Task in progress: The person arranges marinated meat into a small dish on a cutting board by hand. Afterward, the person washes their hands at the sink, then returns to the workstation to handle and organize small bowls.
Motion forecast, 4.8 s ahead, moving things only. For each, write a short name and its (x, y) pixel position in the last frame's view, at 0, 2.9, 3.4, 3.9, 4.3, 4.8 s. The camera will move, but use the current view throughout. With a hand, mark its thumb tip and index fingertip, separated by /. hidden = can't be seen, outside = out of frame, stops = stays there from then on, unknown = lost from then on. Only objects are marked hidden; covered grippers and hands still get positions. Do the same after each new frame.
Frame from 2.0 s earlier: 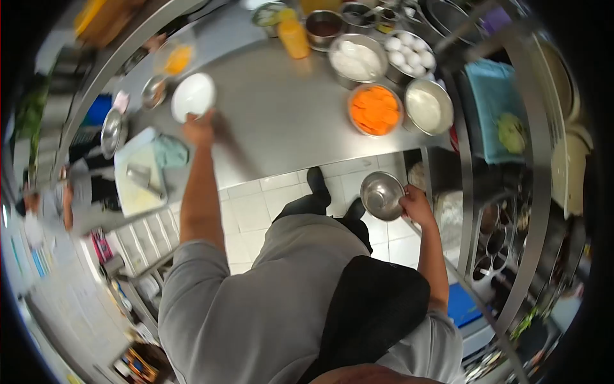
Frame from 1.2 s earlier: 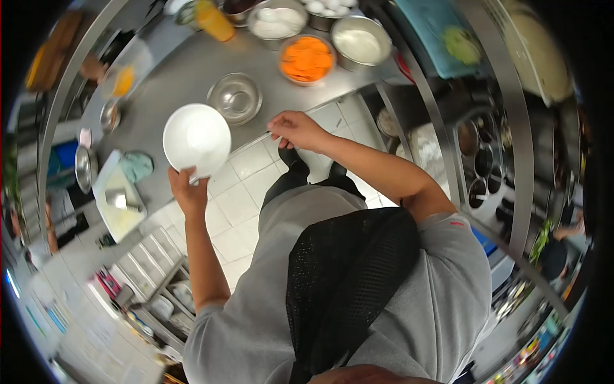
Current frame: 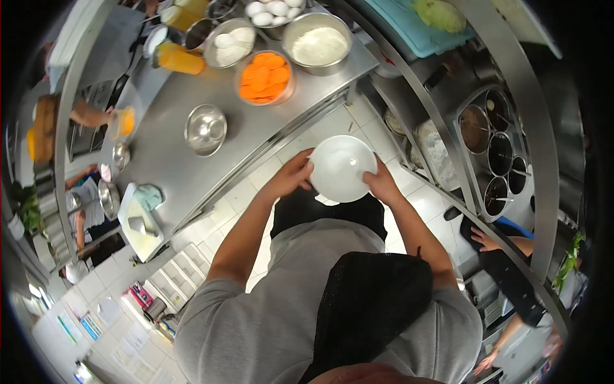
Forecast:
white ceramic bowl: (342, 168) hidden hidden (167, 171) stops
left hand: (313, 161)/(315, 151) (274, 370)/(277, 368) (260, 378)/(264, 375) (158, 222)/(167, 208) (253, 224)/(253, 221) (281, 262)/(285, 261)

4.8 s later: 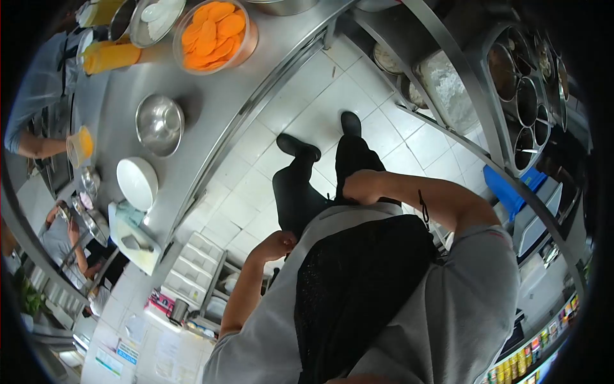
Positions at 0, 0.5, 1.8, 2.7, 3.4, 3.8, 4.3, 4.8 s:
white ceramic bowl: hidden hidden hidden hidden (321, 106) (159, 158) (105, 129) (94, 152)
left hand: (291, 246)/(295, 243) (194, 185)/(195, 158) (255, 129)/(253, 113) (312, 228)/(315, 227) (306, 264)/(309, 261) (312, 275)/(316, 271) (282, 273)/(288, 268) (267, 274)/(274, 269)
right hand: (360, 193)/(357, 191) (334, 77)/(332, 75) (304, 92)/(304, 89) (285, 10)/(287, 3) (355, 137)/(353, 131) (193, 195)/(182, 197) (108, 152)/(107, 148) (96, 165)/(95, 164)

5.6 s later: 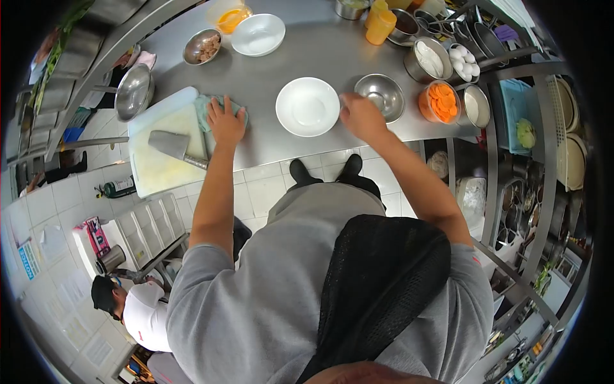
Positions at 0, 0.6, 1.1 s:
white ceramic bowl: (307, 107) (354, 130) (439, 174)
teal cloth: (219, 113) (281, 84) (316, 108)
left hand: (241, 107)/(225, 93) (315, 105)/(308, 80) (342, 132)/(341, 108)
right hand: (344, 110)/(344, 104) (377, 168)/(380, 160) (431, 193)/(435, 192)

